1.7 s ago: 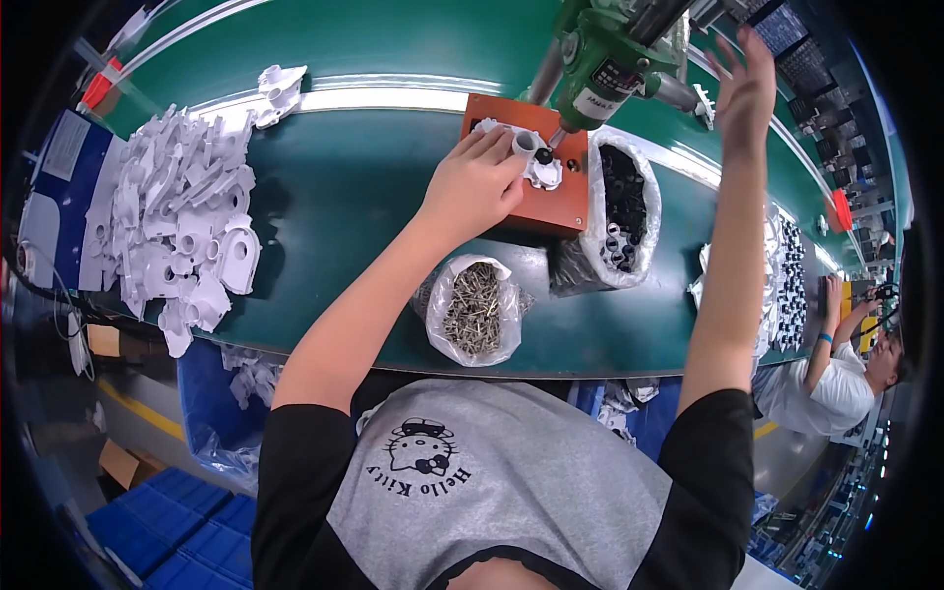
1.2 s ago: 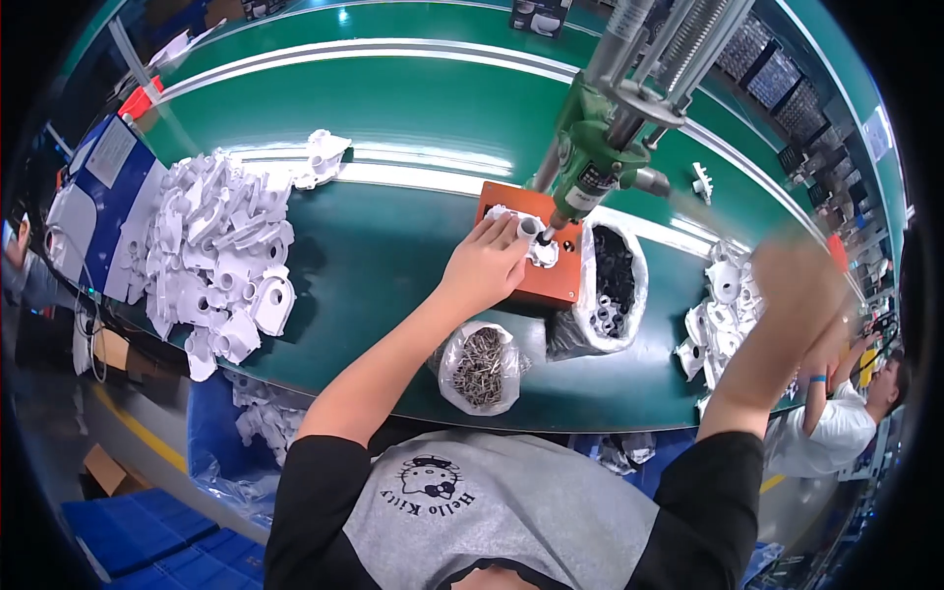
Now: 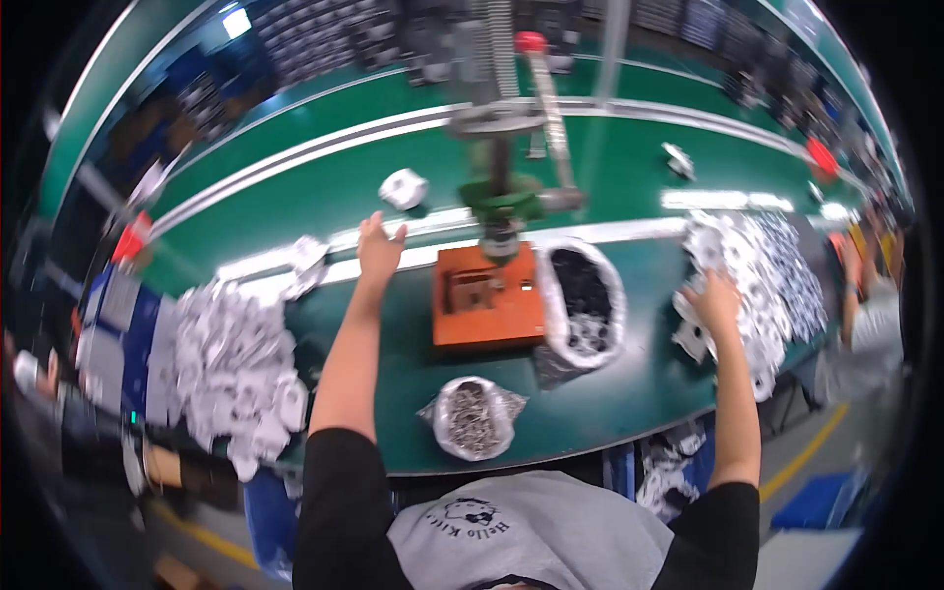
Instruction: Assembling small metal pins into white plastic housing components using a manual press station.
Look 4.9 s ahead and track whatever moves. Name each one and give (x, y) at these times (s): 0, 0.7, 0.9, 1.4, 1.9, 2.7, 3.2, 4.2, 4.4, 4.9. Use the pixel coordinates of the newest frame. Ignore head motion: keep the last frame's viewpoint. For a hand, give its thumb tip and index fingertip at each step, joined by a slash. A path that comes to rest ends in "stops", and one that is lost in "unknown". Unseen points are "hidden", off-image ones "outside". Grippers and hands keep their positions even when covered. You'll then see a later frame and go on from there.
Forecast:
white plastic housing with tube: (307, 254) (309, 277) (309, 283) (417, 330) (474, 396) (515, 402) (510, 422) (494, 411) (500, 401) (521, 354)
white plastic cover plate: hidden (720, 265) (720, 262) (542, 344) (498, 391) (505, 382) (505, 390) (485, 385) (497, 381) (527, 364)
left hand: (397, 228)/(370, 211) (333, 277)/(302, 261) (327, 288)/(303, 266) (402, 338)/(399, 317) (481, 412)/(483, 398) (507, 420)/(507, 402) (502, 440)/(500, 433) (483, 426)/(465, 416) (506, 434)/(477, 402) (501, 388)/(501, 365)
right hand: (683, 291)/(705, 267) (706, 281)/(722, 261) (707, 270)/(725, 248) (552, 370)/(550, 312) (501, 415)/(492, 355) (534, 382)/(486, 362) (537, 399)/(489, 365) (521, 410)/(486, 365) (531, 390)/(487, 368) (559, 353)/(530, 350)

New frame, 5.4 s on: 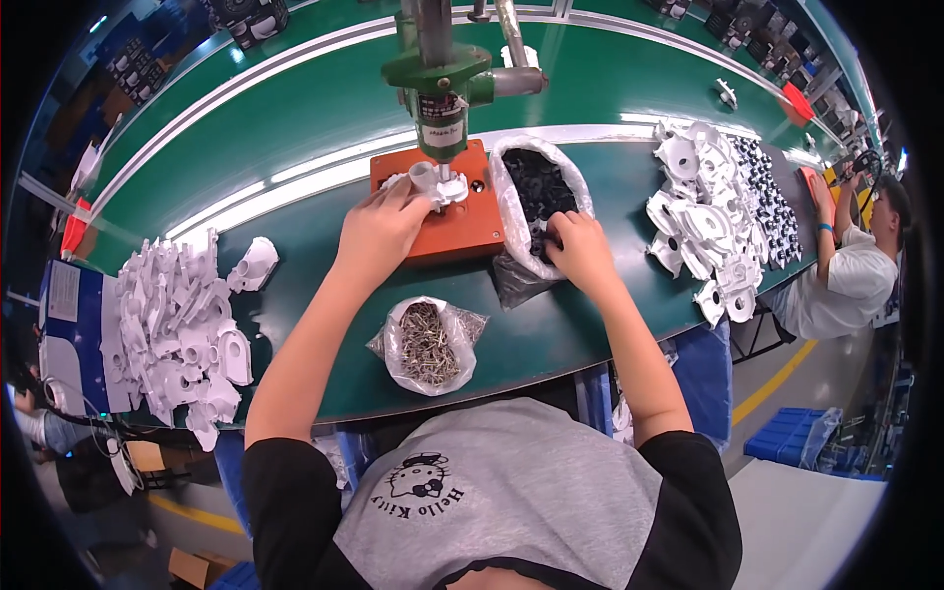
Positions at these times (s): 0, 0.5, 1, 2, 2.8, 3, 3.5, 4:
small black plastic insert: hidden (527, 190) (446, 186) stops
small metal pin: hidden hidden hidden hidden hidden (427, 329) (419, 327) (458, 255)
right hand: (552, 240)/(554, 229) (537, 202)/(529, 181) (452, 203)/(451, 191) (434, 339)/(432, 333) (432, 336)/(434, 328) (435, 328)/(436, 321) (429, 329)/(427, 322) (459, 254)/(459, 252)

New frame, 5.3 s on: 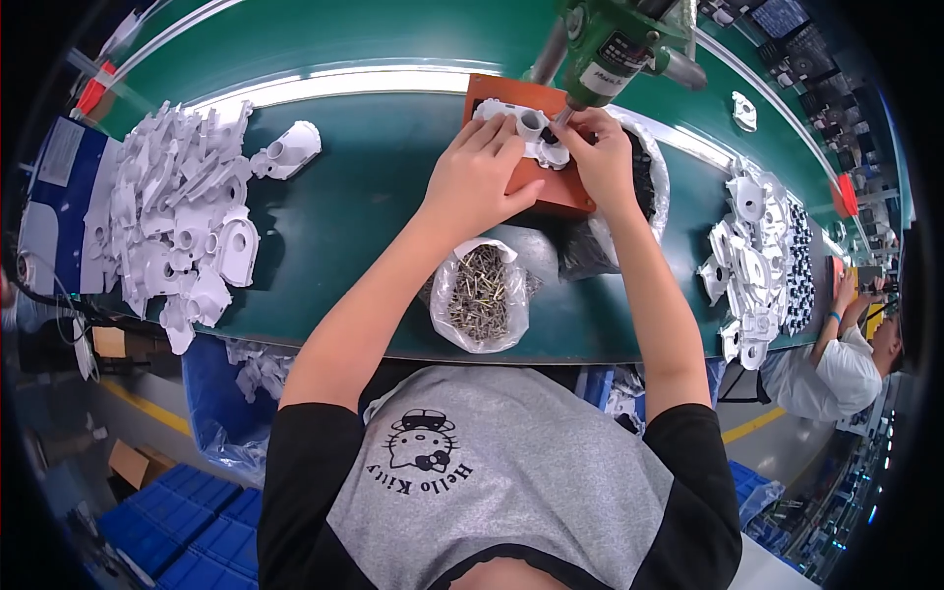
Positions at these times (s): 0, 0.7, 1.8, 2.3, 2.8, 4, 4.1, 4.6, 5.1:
metal press lever with red knob: (690, 27) (690, 27) (697, 18) (731, 163) (773, 24) (689, 15) stops
white plastic housing with tube: (531, 130) (530, 128) (534, 129) (526, 127) (540, 122) outside (504, 25) stops
white plastic cover plate: (546, 150) (540, 148) (549, 148) (542, 146) (555, 143) outside (504, 25) stops
white plastic housing with tube: (289, 150) (289, 150) (289, 150) (289, 150) (289, 150) (289, 150) (260, 161) (331, 166) (497, 285)
white plastic cover plate: hidden hidden hidden hidden hidden (660, 278) (648, 289) (636, 294) (568, 285)
left hand: (534, 180)/(515, 142) (534, 180)/(516, 143) (534, 178)/(515, 141) (529, 184)/(512, 145) (539, 174)/(520, 125) (370, 85)/(352, 49) (324, 124)/(315, 99) (325, 160)/(331, 149) (474, 226)/(497, 233)
right hand: (556, 127)/(563, 120) (552, 146)/(556, 124) unknown

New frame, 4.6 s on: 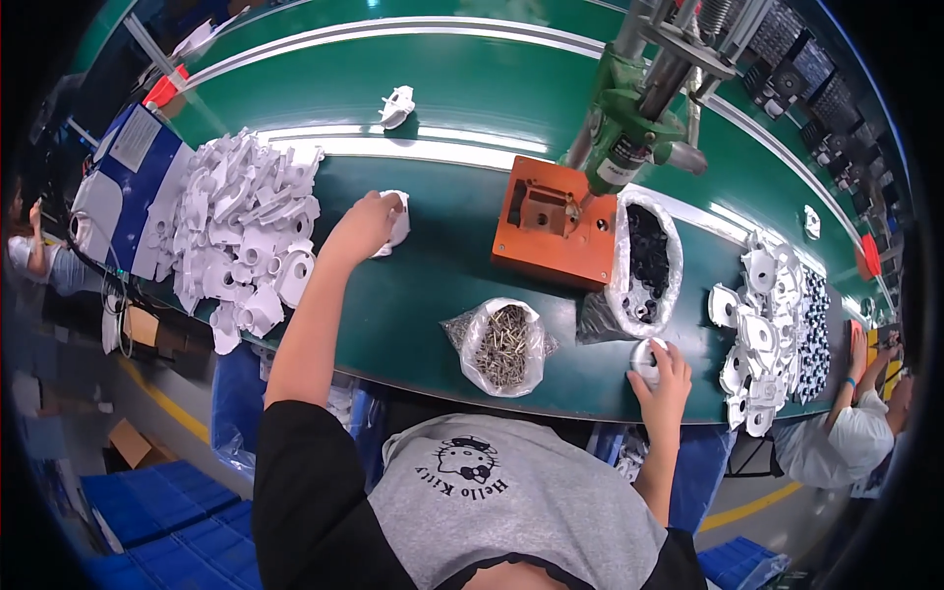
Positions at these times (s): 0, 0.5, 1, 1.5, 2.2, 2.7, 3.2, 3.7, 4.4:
white plastic housing with tube: (392, 221) (517, 331) (529, 316) (577, 274) (588, 210) (580, 210) (564, 208) (554, 210) (556, 212)
white plastic cover plate: (647, 361) (577, 341) (546, 324) (566, 297) (574, 220) (572, 225) stops
small black plastic insert: hidden hidden hidden hidden (646, 294) (609, 227) (583, 214) stops
left hand: (385, 214)/(391, 205) (505, 286)/(523, 295) (528, 316)/(538, 297) (543, 303)/(530, 266) (545, 225)/(551, 212) (547, 229)/(548, 220) (555, 249)/(553, 226) stops
right hand: (635, 377)/(658, 343) (553, 379)/(594, 314) (521, 359)/(551, 298) (545, 341)/(607, 264) (645, 298)/(650, 296) (618, 235)/(616, 225) (584, 219)/(592, 216) (576, 243)/(582, 222) (521, 349)/(517, 339)

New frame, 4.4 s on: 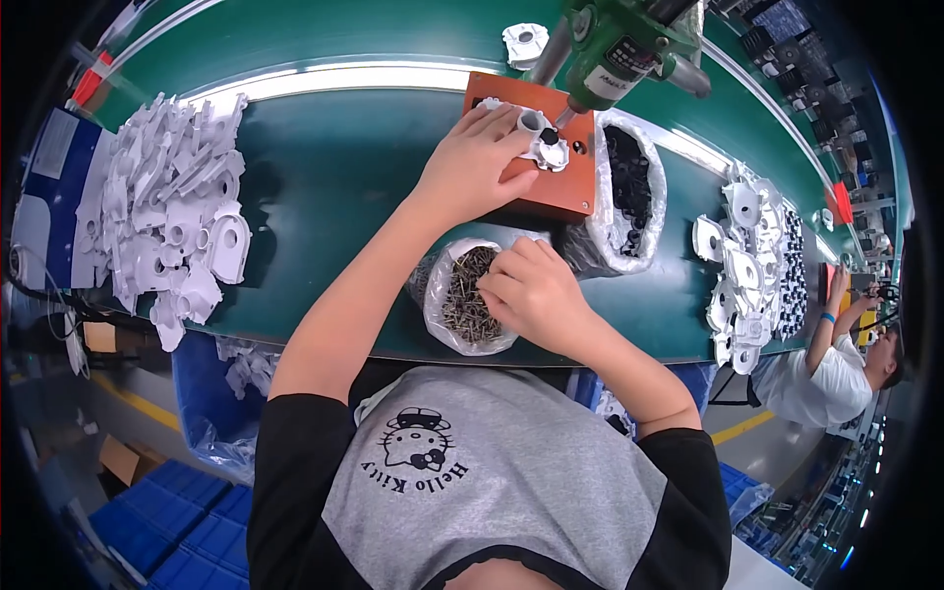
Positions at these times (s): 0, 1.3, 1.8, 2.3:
small metal pin: (481, 286) (562, 136) stops
right hand: (492, 295)/(487, 285) (575, 129)/(567, 131) (569, 126)/(564, 131) (567, 124)/(560, 127)

